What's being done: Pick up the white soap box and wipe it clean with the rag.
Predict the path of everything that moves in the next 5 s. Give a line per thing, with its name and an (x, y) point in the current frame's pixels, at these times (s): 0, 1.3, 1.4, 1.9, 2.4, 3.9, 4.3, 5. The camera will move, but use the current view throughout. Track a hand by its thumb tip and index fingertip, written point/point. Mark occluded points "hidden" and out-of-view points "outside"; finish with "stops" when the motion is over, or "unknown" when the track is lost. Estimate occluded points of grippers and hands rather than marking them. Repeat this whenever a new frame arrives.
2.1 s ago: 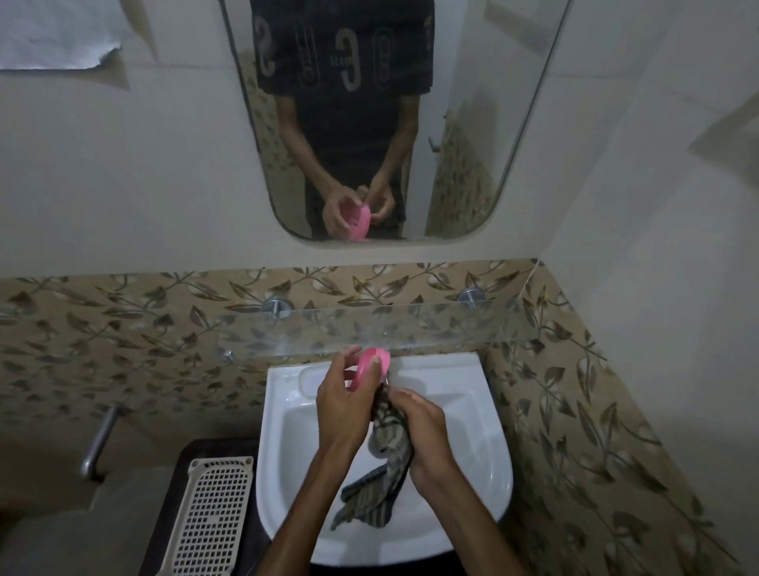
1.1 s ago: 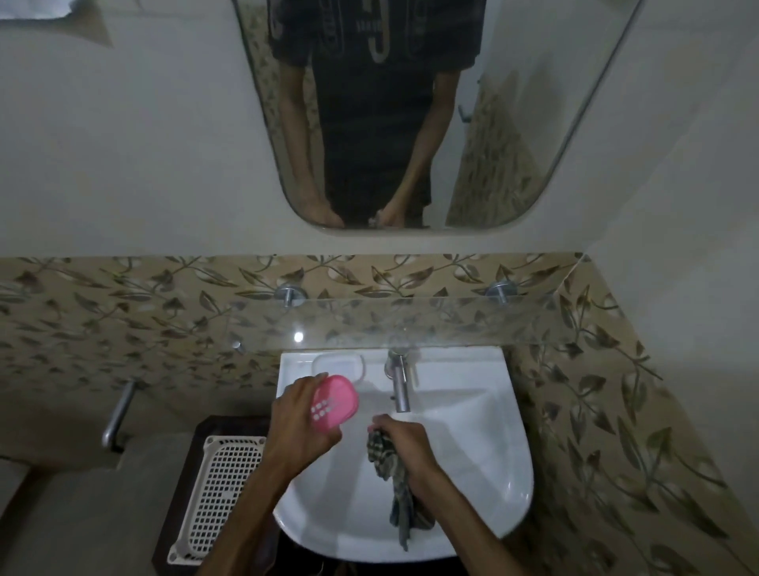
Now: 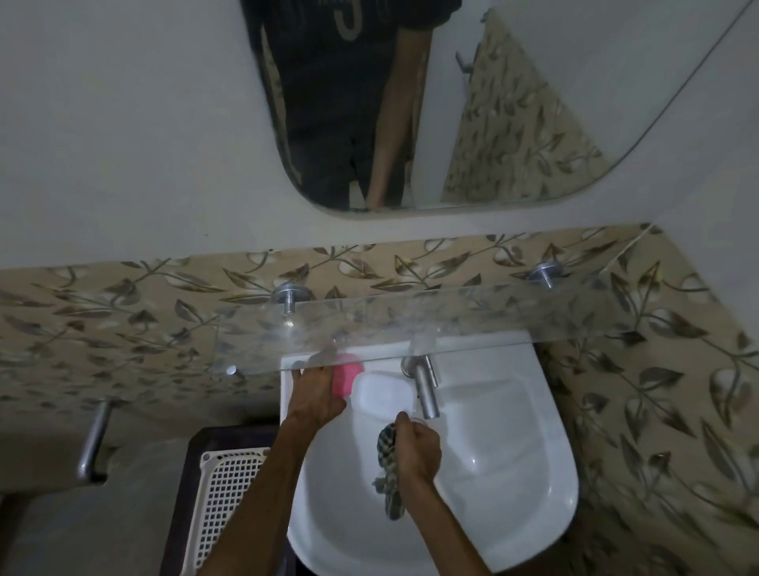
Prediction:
pink perforated soap box: (344, 376) (393, 482) stops
white soap box with floral print: (383, 394) (424, 451) (436, 448) (445, 416) (438, 417) (433, 425) (437, 408) (425, 386)
dark checked rag: (389, 468) (451, 436) (449, 431) (456, 447) (449, 460) (442, 461) (456, 433) (457, 496)
left hand: (348, 387)/(347, 357) (437, 449)/(419, 377) (439, 457)/(434, 380) (451, 444)/(441, 359) (445, 443)/(433, 363) (426, 387)/(427, 377) (432, 369)/(419, 356) (417, 362)/(399, 319)
right hand: (399, 417)/(390, 435) (435, 429)/(428, 417) (436, 423)/(432, 422) (426, 425)/(418, 414) (423, 429)/(416, 428) (433, 456)/(417, 448) (437, 429)/(421, 420) (410, 429)/(402, 422)

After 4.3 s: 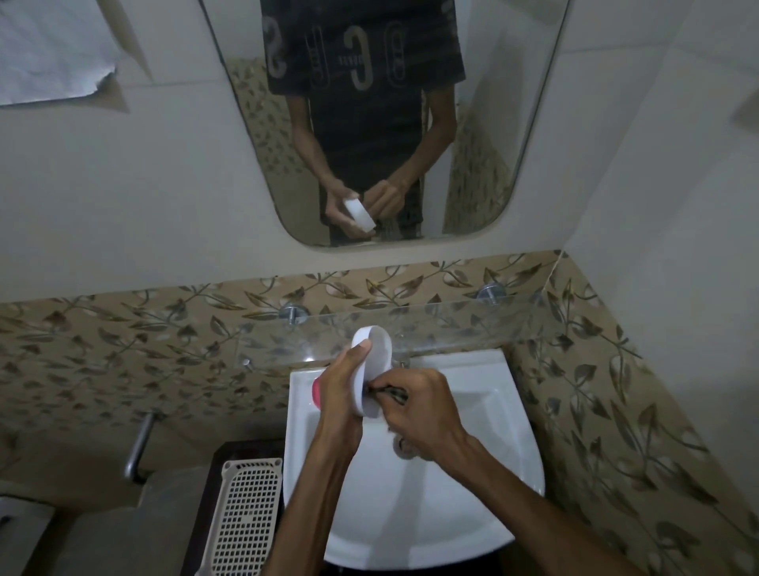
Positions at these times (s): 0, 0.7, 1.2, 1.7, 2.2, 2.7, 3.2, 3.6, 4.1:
white soap box with floral print: (371, 369) (362, 354) (352, 358) (352, 352) (354, 351) (359, 356) (358, 357) (349, 353) (343, 352)
dark checked rag: (394, 395) (389, 436) (382, 398) (368, 407) (390, 429) (392, 355) (377, 437) (364, 381) (373, 336)
left hand: (371, 346)/(372, 345) (357, 337)/(356, 317) (339, 331)/(364, 330) (347, 337)/(374, 311) (343, 338)/(369, 309) (365, 332)/(379, 318) (348, 346)/(367, 324) (340, 335)/(362, 317) (329, 332)/(357, 317)
right hand: (381, 393)/(369, 385) (359, 390)/(352, 383) (363, 392)/(358, 380) (367, 367)/(359, 353) (361, 372)/(351, 364) (379, 350)/(375, 345) (342, 382)/(337, 375) (345, 355)/(344, 345) (360, 332)/(348, 323)

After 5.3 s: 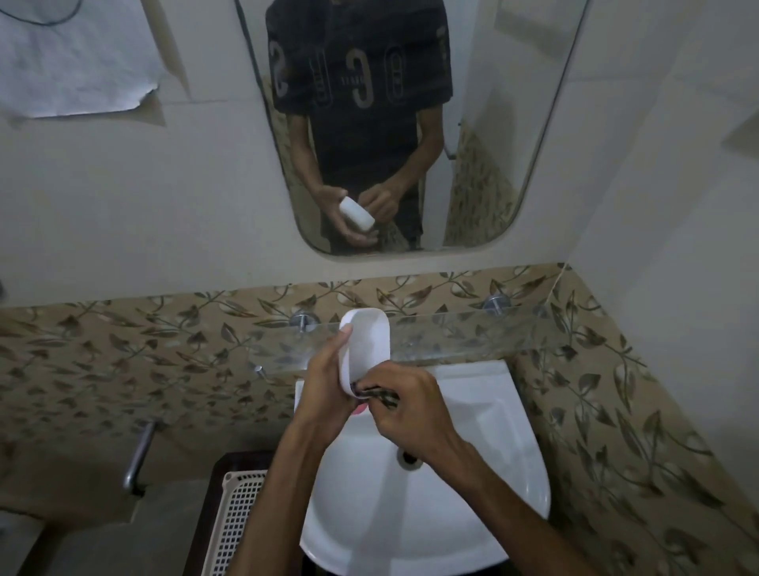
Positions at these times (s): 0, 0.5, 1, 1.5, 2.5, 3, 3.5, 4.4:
white soap box with floral print: (364, 352) (365, 354) (369, 366) (371, 356) (362, 361) (370, 365) (363, 370) (376, 383)
dark checked rag: (382, 395) (374, 407) (393, 431) (402, 473) (398, 476) (396, 437) (394, 436) (412, 413)
left hand: (356, 331)/(368, 336) (352, 333)/(384, 339) (353, 342)/(388, 345) (362, 332)/(375, 341) (361, 340)/(358, 338) (345, 354)/(367, 352) (356, 338)/(380, 353) (378, 359)/(393, 366)
right hand: (374, 394)/(359, 383) (359, 371)/(351, 356) (383, 362)/(373, 348) (372, 378)/(361, 372) (372, 390)/(354, 386) (375, 371)/(377, 366) (360, 383)/(364, 376) (389, 343)/(386, 329)

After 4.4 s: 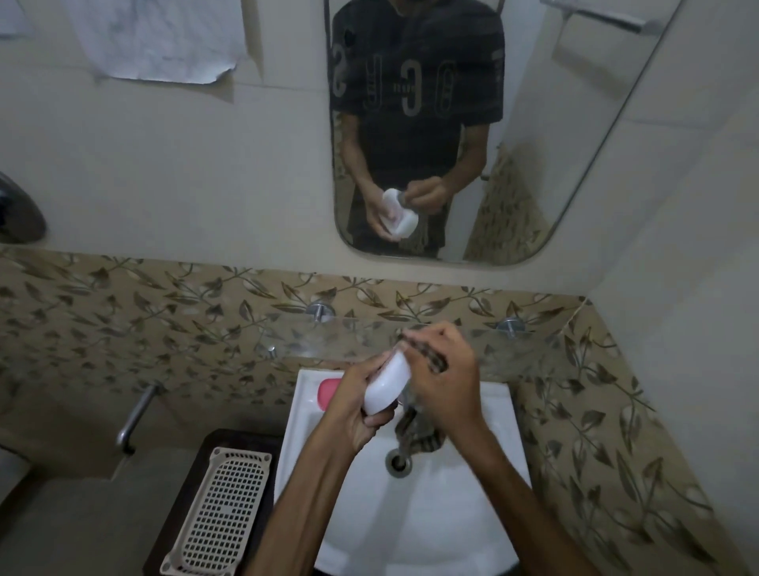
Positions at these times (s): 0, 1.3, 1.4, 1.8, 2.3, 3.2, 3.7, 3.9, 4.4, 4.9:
white soap box with floral print: (387, 381) (377, 355) (378, 352) (372, 347) (378, 345) (384, 346) (390, 346) (393, 352) (389, 366) (377, 345)
dark checked rag: (419, 416) (421, 406) (407, 400) (405, 401) (412, 409) (404, 395) (405, 427) (424, 426) (427, 413) (410, 405)
left hand: (392, 358)/(406, 367) (390, 350)/(390, 345) (391, 346)/(392, 342) (389, 344)/(387, 338) (375, 334)/(391, 337) (389, 343)/(409, 340) (384, 336)/(406, 345) (384, 344)/(399, 342) (381, 332)/(391, 335) (367, 324)/(389, 335)
right hand: (407, 344)/(406, 330) (419, 344)/(418, 333) (402, 361)/(398, 351) (406, 354)/(401, 343) (418, 347)/(418, 333) (401, 358)/(396, 346) (413, 359)/(409, 350) (421, 353)/(414, 345) (424, 364)/(426, 352) (402, 373)/(400, 358)

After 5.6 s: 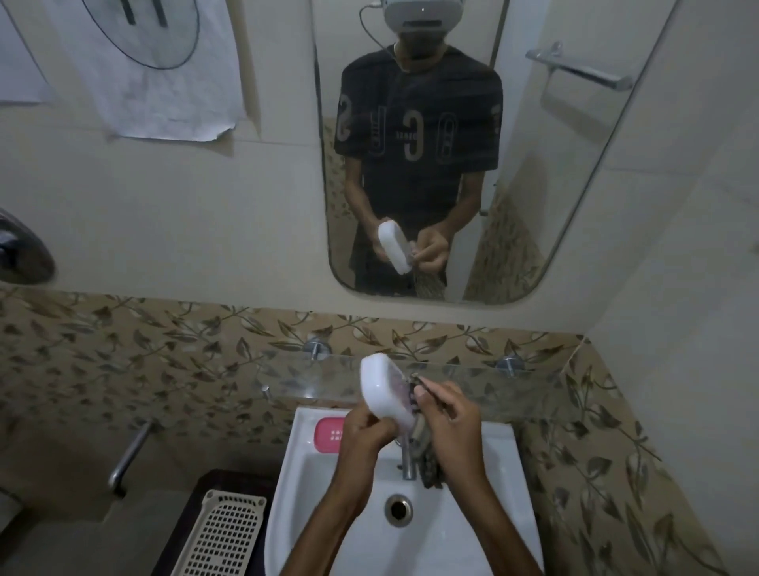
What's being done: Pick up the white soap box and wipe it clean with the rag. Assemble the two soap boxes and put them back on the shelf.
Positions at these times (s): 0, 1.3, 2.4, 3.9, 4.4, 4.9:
pink perforated soap box: (332, 435) (332, 435) (332, 435) (325, 424) (346, 459) (384, 450)
white soap box with floral print: (387, 393) (376, 447) (357, 494) (281, 490) (316, 472) (354, 445)
dark checked rag: (425, 442) (406, 457) (467, 445) (449, 441) stops
left hand: (399, 429)/(409, 403) (405, 484)/(410, 474) (351, 520)/(362, 478) (291, 489)/(277, 492) (344, 470)/(318, 455) (365, 448)/(341, 405)
right hand: (419, 390)/(418, 375) (387, 420)/(379, 405) (497, 429)/(500, 424) (326, 446)/(337, 411) (339, 463)/(340, 446) (366, 451)/(378, 434)

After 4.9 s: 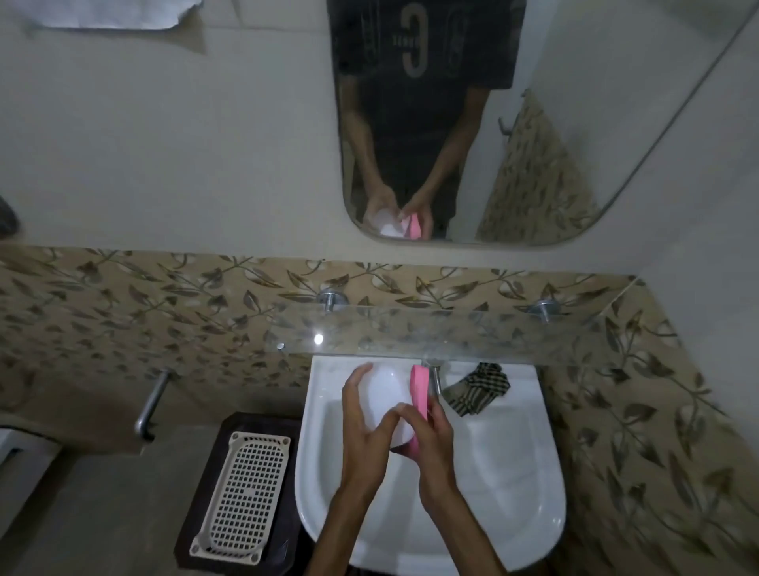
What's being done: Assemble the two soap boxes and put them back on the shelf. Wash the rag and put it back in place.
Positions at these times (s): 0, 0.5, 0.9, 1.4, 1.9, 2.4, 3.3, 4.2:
pink perforated soap box: (417, 407) (441, 404) (434, 399) (427, 412) (424, 415) (449, 351) (443, 328) (443, 326)
white soap box with floral print: (385, 404) (400, 408) (410, 425) (409, 428) hidden hidden hidden hidden
left hand: (398, 407)/(368, 362) (379, 387)/(406, 381) (404, 397)/(422, 390) (403, 393)/(429, 388) (409, 393)/(427, 392) (410, 355)/(417, 337) (406, 322)/(411, 314) (375, 464)/(385, 454)
right hand: (396, 407)/(407, 388) (419, 405)/(439, 390) (410, 401)/(427, 376) (401, 414)/(424, 376) (403, 436)/(423, 385) (488, 353)/(494, 339) (478, 326)/(481, 313) (508, 375)/(509, 372)

